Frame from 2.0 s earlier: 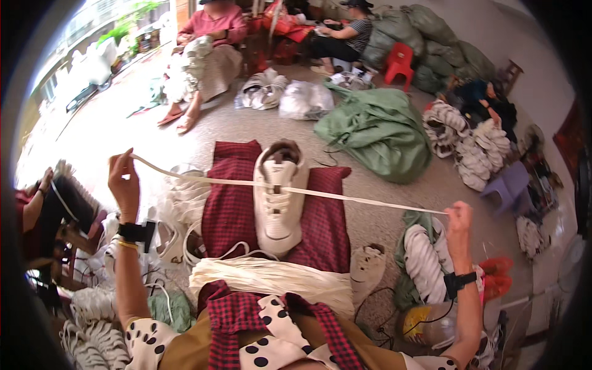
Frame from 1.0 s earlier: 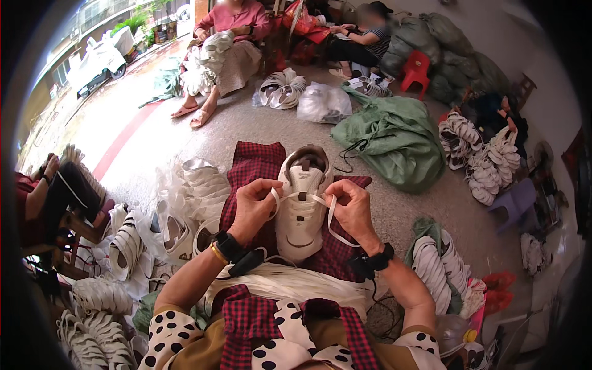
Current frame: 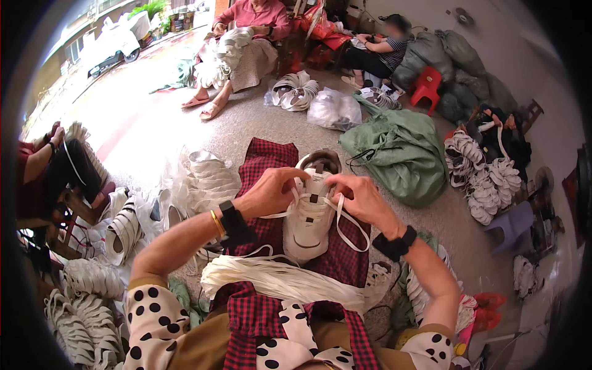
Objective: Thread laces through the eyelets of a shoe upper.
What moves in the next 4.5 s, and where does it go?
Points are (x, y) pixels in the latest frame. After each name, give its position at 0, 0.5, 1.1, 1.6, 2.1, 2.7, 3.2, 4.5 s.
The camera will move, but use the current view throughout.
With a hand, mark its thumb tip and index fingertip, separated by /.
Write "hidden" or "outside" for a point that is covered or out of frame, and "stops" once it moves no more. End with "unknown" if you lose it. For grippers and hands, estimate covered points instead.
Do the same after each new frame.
left hand: (292, 191)/(300, 180) (287, 188)/(294, 186) (335, 170)/(332, 176) (329, 150)/(331, 163) (315, 147)/(319, 158) (319, 150)/(323, 160) (339, 181)/(338, 188) (261, 180)/(273, 162)
right hand: (335, 199)/(331, 187) (331, 191)/(329, 192) (340, 131)/(331, 143) (333, 178)/(331, 178) (329, 174)/(321, 182) (326, 176)/(321, 182) (333, 172)/(324, 168) (347, 195)/(344, 185)

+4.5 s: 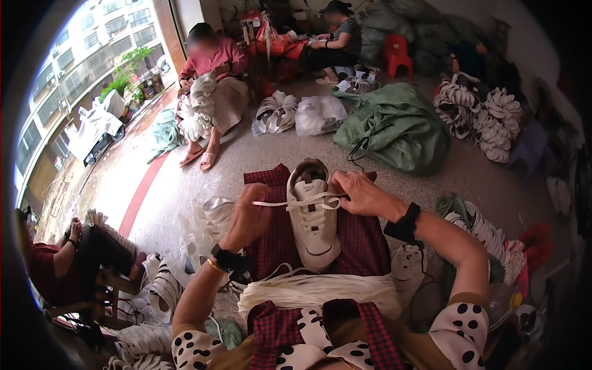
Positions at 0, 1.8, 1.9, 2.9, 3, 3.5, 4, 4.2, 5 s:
left hand: (263, 208)/(266, 188) (310, 192)/(317, 186) (311, 193)/(317, 187) (264, 184)/(268, 182) (265, 187)/(268, 183) (286, 200)/(288, 196) (289, 202)/(289, 199) (293, 199)/(292, 196) (281, 207)/(284, 198)
right hand: (345, 192)/(339, 184) (331, 194)/(328, 190) (332, 193)/(329, 189) (328, 190)/(326, 185) (330, 193)/(330, 188) (346, 199)/(344, 191) (311, 181)/(294, 172) (307, 191)/(294, 181) (323, 182)/(321, 172)

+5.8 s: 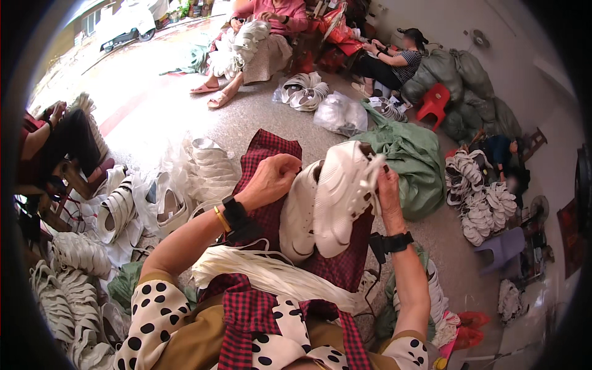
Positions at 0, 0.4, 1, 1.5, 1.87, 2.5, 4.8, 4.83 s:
white shoe upper: (342, 196) (377, 213) (317, 186) (328, 198) hidden hidden hidden hidden
white shoelace: (368, 180) (408, 199) (349, 198) hidden hidden hidden hidden hidden
white shoe upper: (298, 217) (307, 208) (216, 135) (302, 195) (305, 204) (313, 205) (317, 200) (317, 200)
left hand: (294, 170)/(298, 167) (318, 162)/(313, 159) (219, 105)/(228, 87) (310, 143)/(308, 145) (312, 177)/(310, 153) (297, 198)/(300, 172) (321, 233)/(314, 232) (320, 230)/(314, 230)
right hand: (378, 163)/(368, 167) (410, 185)/(397, 177) (349, 164)/(347, 161) (341, 184)/(346, 168) (323, 191)/(333, 174) (330, 244)/(334, 236) (328, 231)/(324, 230) (325, 229)/(321, 228)

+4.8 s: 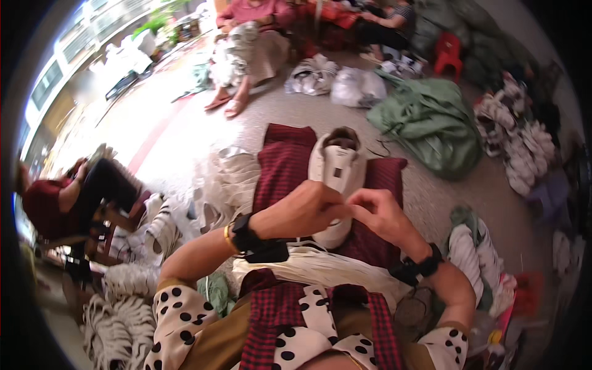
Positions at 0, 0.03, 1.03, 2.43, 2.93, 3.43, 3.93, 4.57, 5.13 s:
white shoelace: (344, 205) (342, 206) (354, 200) (330, 198) (320, 193) (320, 195) (327, 194) (332, 198) (308, 199)
left hand: (346, 216)/(340, 215) (344, 213)/(339, 214) (320, 206)/(314, 203) (326, 203)/(323, 196) (211, 177)/(207, 177) (177, 154)/(179, 146) (283, 190)/(290, 185) (237, 183)/(239, 177) (120, 194)/(118, 193)
right hand: (354, 212)/(351, 212) (351, 210)/(348, 210) (346, 202)/(349, 199) (342, 198)/(341, 194) (350, 204)/(352, 190) (357, 205)/(361, 200) (362, 203)/(362, 199) (401, 207)/(394, 205) (428, 185)/(424, 180)

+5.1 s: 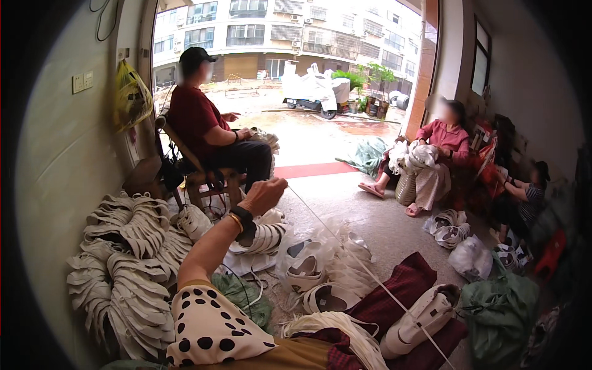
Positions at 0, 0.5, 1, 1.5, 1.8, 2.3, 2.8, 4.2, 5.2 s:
white shoelace: (405, 312) (413, 319) (413, 320) (419, 333) (419, 327) (422, 326) (425, 337) (414, 323) (416, 323)
left hand: (282, 189)/(281, 188) (269, 186)/(270, 186) (371, 229)/(379, 224) (418, 300)/(425, 299) (412, 307)/(420, 307) (412, 307)/(422, 307) (414, 315)/(423, 316) (402, 310)/(406, 308) (408, 313)/(419, 305)
right hand: (470, 355)/(469, 351) (473, 356)/(473, 351) (483, 364)/(485, 360) (445, 319)/(445, 319) (435, 328)/(437, 329) (440, 327)/(439, 322) (441, 335)/(442, 333) (421, 331)/(427, 331) (426, 328)/(431, 324)

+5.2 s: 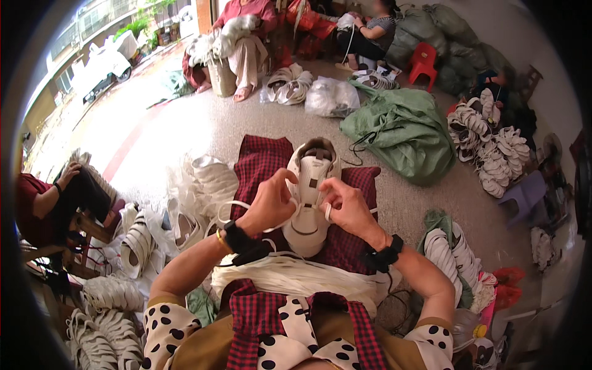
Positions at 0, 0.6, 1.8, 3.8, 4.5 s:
left hand: (291, 201)/(295, 185) (283, 199)/(297, 200) (305, 193)/(300, 193) outside outside
right hand: (324, 202)/(325, 195) (332, 211)/(321, 204) (327, 160)/(321, 172) (325, 229)/(323, 222) (341, 170)/(331, 149)

